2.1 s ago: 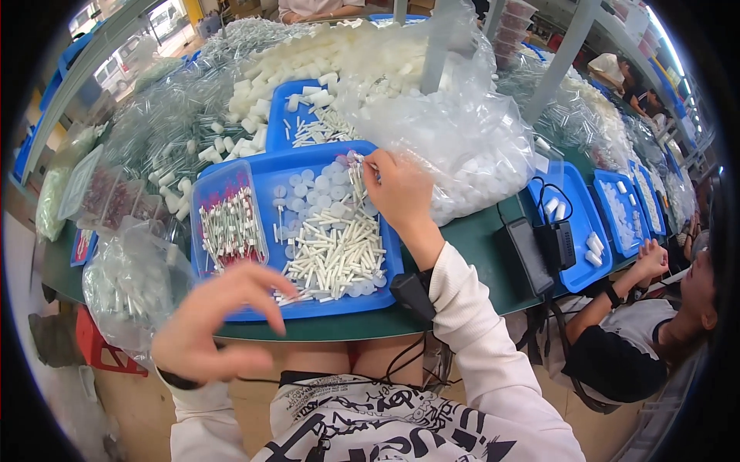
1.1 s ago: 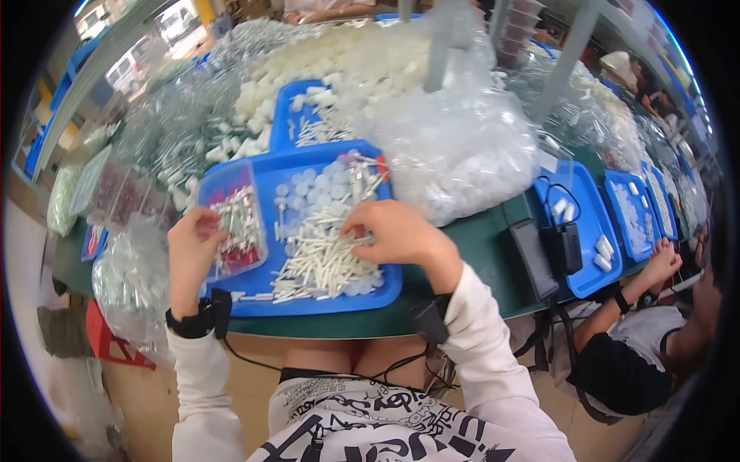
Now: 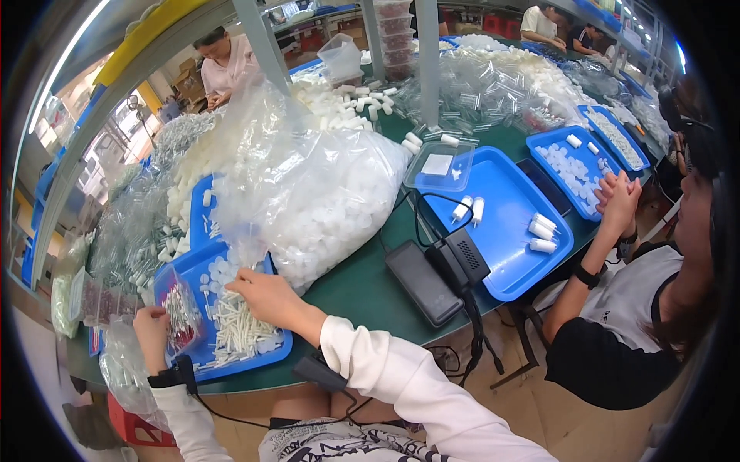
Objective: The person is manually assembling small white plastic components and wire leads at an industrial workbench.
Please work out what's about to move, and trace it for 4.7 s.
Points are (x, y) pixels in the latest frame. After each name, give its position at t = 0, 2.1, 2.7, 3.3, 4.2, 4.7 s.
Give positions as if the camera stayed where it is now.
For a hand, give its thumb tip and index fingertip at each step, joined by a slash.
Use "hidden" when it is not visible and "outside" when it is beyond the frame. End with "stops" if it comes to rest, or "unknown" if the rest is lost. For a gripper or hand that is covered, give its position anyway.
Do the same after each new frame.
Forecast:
wire lead with white head: hidden (243, 238) (241, 248) (251, 252) (260, 250) (265, 250)
small white plastic sleeve: hidden (279, 239) (284, 241) (290, 243) (268, 250) (272, 253)
left hand: (165, 316)/(161, 313) (227, 247)/(232, 234) (229, 254)/(232, 243) (228, 261)/(229, 252) (249, 250)/(253, 241) (258, 253)/(262, 245)
right hand: (245, 296)/(230, 286) (286, 237)/(280, 227) (288, 247)/(280, 237) (297, 246)/(290, 236) (279, 251)/(274, 244) (282, 251)/(283, 248)

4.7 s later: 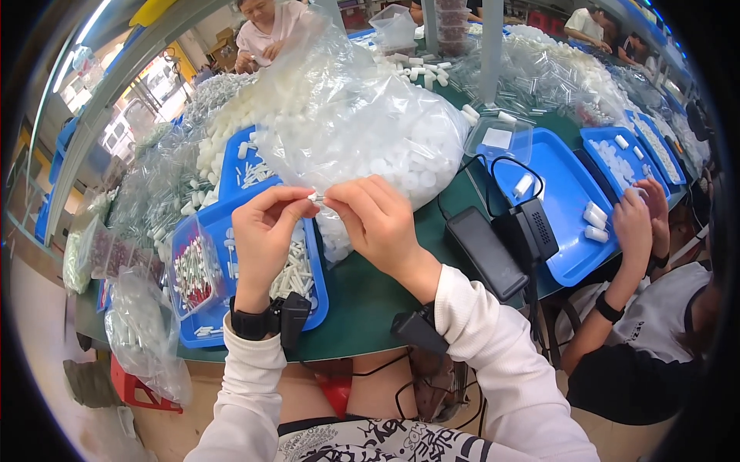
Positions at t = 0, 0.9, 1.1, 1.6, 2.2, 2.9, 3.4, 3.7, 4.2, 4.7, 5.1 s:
wire lead with white head: (314, 198) (311, 200) (303, 195) (292, 202) (258, 191) hidden hidden hidden hidden hidden hidden
small white plastic sleeve: (323, 201) (323, 202) (322, 192) (307, 202) (269, 187) hidden hidden hidden hidden hidden hidden
wire lead with white head: hidden hidden hidden hidden hidden hidden hidden hidden (312, 215) (317, 205) (319, 202)
small white plastic sleeve: hidden hidden hidden hidden hidden hidden hidden (285, 254) (325, 208) (325, 196) (328, 198)
left hand: (305, 202)/(310, 193) (300, 205)/(306, 198) (291, 202)/(295, 193) (277, 209)/(280, 200) (252, 198)/(250, 196) (208, 226)/(206, 218) (186, 258)/(184, 250) (172, 250)/(171, 241) (287, 227)/(302, 219) (315, 214)/(324, 212) (312, 209)/(320, 206)
right hand: (335, 201)/(337, 197) (328, 206)/(325, 197) (329, 201)/(323, 189) (328, 206)/(323, 187) (348, 191)/(337, 185) (308, 277)/(299, 266) (300, 270)/(294, 270) (297, 263)/(291, 259) (330, 202)/(328, 200) (336, 198)/(325, 190) (331, 200)/(322, 195)

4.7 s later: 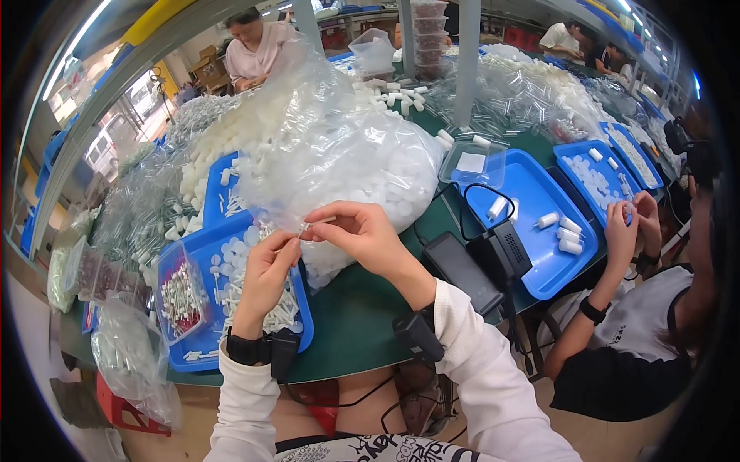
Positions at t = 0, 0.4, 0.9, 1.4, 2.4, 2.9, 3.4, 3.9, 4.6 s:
wire lead with white head: (299, 233) (301, 231) (302, 232) (271, 232) (300, 238) (295, 242) (293, 243) (293, 244) (289, 252)
small white plastic sleeve: (306, 225) (310, 228) (309, 229) (309, 230) (308, 232) (307, 235) (304, 237) (302, 241) (299, 248)
left hand: (297, 242)/(306, 240) (295, 238)/(302, 234) (291, 239)/(294, 235) (290, 238)/(282, 224) (295, 244)/(297, 234) (291, 248)/(293, 238) (287, 248)/(289, 238) (288, 248)/(290, 237) (281, 257)/(281, 245)
right hand: (317, 227)/(307, 220) (313, 230)/(304, 224) (312, 232)/(303, 226) (325, 217)/(322, 210) (316, 234)/(313, 225) (317, 233)/(315, 228) (317, 238)/(316, 232) (313, 242)/(312, 237) (311, 248)/(312, 244)

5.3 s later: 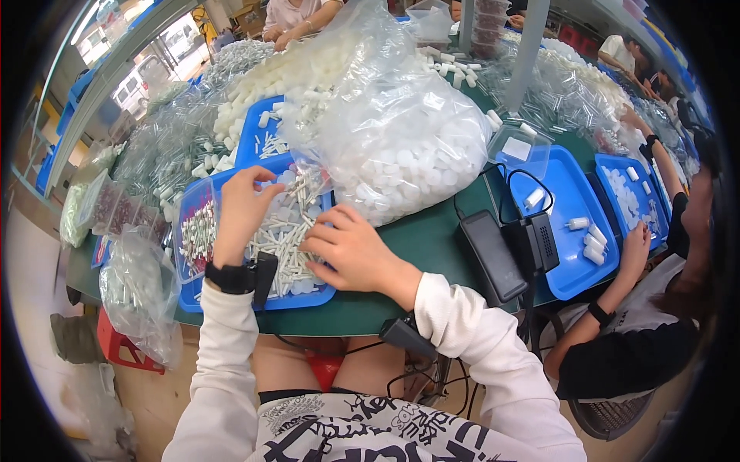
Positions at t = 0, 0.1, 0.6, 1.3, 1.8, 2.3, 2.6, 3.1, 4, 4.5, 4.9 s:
wire lead with white head: hidden hidden hidden (318, 182) (313, 174) (317, 186) (330, 188) (332, 189) (344, 197) (341, 195) (284, 182)
small white plastic sleeve: hidden hidden hidden (361, 178) (346, 187) (350, 188) (357, 186) (356, 184) (356, 195) (354, 195) (295, 179)
left hand: (277, 187)/(267, 181) (249, 192)/(241, 185) (203, 222)/(198, 210) (310, 192)/(311, 179) (326, 186)/(323, 172) (333, 192)/(333, 180) (337, 194)/(330, 173) (328, 194)/(331, 182) (340, 201)/(344, 195) (338, 199)/(341, 192) (282, 189)/(283, 179)
right hand: (317, 257)/(312, 245) (317, 266)/(313, 253) (314, 252)/(303, 240) (362, 188)/(357, 176) (358, 189)/(355, 181) (358, 195)/(355, 185) (367, 190)/(360, 182) (368, 186)/(364, 178) (359, 202)/(353, 188) (363, 198)/(360, 185) (358, 201)/(360, 170)

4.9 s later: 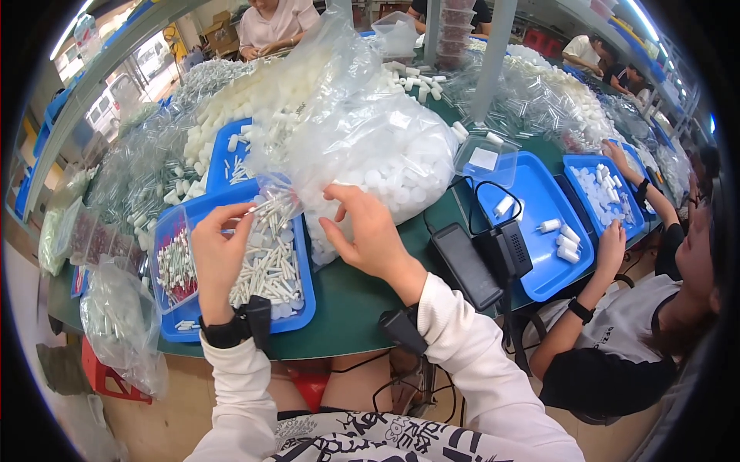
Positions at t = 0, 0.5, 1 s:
left hand: (251, 217)/(252, 206) (245, 215)/(247, 198) (164, 256)/(161, 240)
right hand: (326, 225)/(327, 194) (293, 281)/(287, 271) (291, 283)/(285, 278)

